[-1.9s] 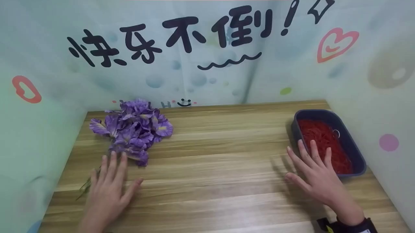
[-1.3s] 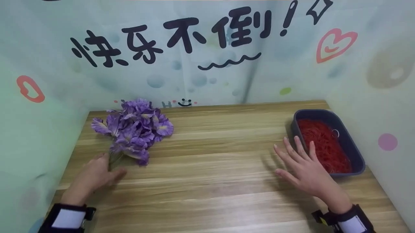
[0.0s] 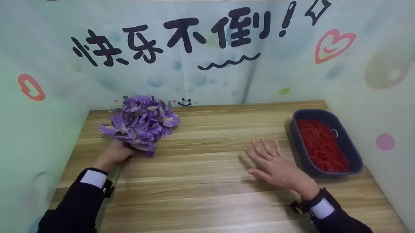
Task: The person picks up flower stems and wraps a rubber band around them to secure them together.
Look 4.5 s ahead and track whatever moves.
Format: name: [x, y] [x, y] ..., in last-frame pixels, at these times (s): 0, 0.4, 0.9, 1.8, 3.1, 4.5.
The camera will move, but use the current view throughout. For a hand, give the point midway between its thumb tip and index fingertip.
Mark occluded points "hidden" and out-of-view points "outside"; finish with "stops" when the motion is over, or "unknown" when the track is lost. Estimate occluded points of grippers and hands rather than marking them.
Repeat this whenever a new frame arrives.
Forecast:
bunch of purple flowers: [136, 131] [151, 126] [163, 116] [169, 116] [175, 132] [174, 132]
left hand: [136, 147] [153, 142] [175, 131] [192, 124] [207, 134] [195, 130]
right hand: [247, 155] [240, 154] [231, 154] [216, 152] [237, 157] [234, 158]

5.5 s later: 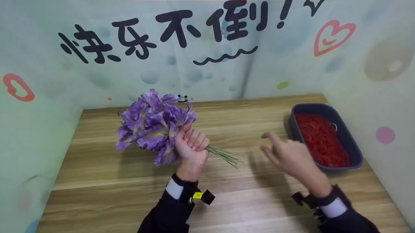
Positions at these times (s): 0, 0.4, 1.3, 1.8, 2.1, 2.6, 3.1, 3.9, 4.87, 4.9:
right hand: [262, 138] [307, 127] [308, 133] [310, 131] [315, 128] [316, 126] [318, 128] [320, 124] [275, 139] [273, 142]

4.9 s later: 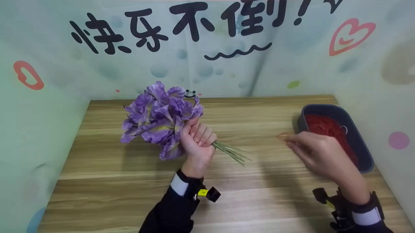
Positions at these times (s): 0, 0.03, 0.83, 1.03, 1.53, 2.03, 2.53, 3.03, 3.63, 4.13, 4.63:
bunch of purple flowers: [171, 125] [171, 125] [172, 125] [173, 124] [175, 125] [179, 125] [183, 125] [187, 125] [188, 125] [185, 124] [182, 123]
red rubber band: [283, 136] [279, 139] [252, 155] [249, 154] [245, 153] [241, 150] [242, 149] [242, 154] [241, 157] [242, 153] [244, 151]
left hand: [194, 123] [195, 123] [195, 124] [196, 124] [198, 124] [202, 125] [205, 127] [209, 128] [209, 129] [207, 129] [203, 127]
right hand: [286, 139] [283, 142] [257, 156] [254, 155] [247, 153] [245, 148] [246, 141] [241, 145] [238, 147] [242, 140] [250, 141]

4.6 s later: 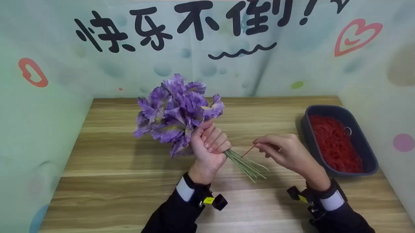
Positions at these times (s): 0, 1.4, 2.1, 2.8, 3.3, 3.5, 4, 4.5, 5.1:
bunch of purple flowers: [185, 122] [165, 124] [174, 123] [188, 121] [193, 123] [192, 123] [188, 123] [179, 124] [171, 123]
red rubber band: [248, 151] [224, 161] [240, 153] [246, 154] [246, 159] [246, 165] [242, 163] [237, 159] [229, 158]
left hand: [207, 127] [191, 124] [199, 126] [211, 129] [215, 132] [215, 131] [209, 130] [201, 129] [195, 126]
right hand: [253, 141] [224, 173] [248, 147] [253, 136] [245, 141] [241, 146] [230, 159] [224, 164] [223, 173]

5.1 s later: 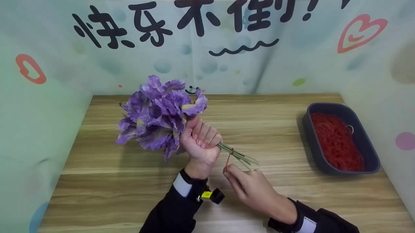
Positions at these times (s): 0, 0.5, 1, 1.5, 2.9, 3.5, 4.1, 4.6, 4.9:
bunch of purple flowers: [171, 121] [171, 121] [168, 121] [167, 122] [159, 122] [166, 121] [183, 120] stops
red rubber band: [230, 156] [230, 157] [233, 155] [240, 154] [235, 147] [237, 152] [245, 163] stops
left hand: [196, 124] [196, 124] [196, 125] [197, 126] [189, 124] [195, 124] [207, 129] stops
right hand: [224, 171] [226, 173] [237, 163] [253, 153] [260, 151] [256, 149] [250, 154] [249, 156] [251, 148]

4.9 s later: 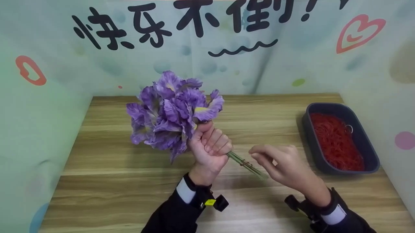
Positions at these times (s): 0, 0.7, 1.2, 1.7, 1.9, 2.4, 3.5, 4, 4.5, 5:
bunch of purple flowers: [182, 122] [180, 123] [180, 123] [181, 123] [183, 122] [186, 120] [220, 84] [221, 89] [228, 97] [230, 103]
left hand: [206, 129] [206, 128] [206, 128] [206, 127] [207, 127] [209, 125] [239, 120] [234, 121] [232, 127] [231, 129]
right hand: [251, 148] [245, 143] [239, 144] [237, 161] [238, 162] [238, 161] [255, 147] [246, 151] [239, 156] [237, 158]

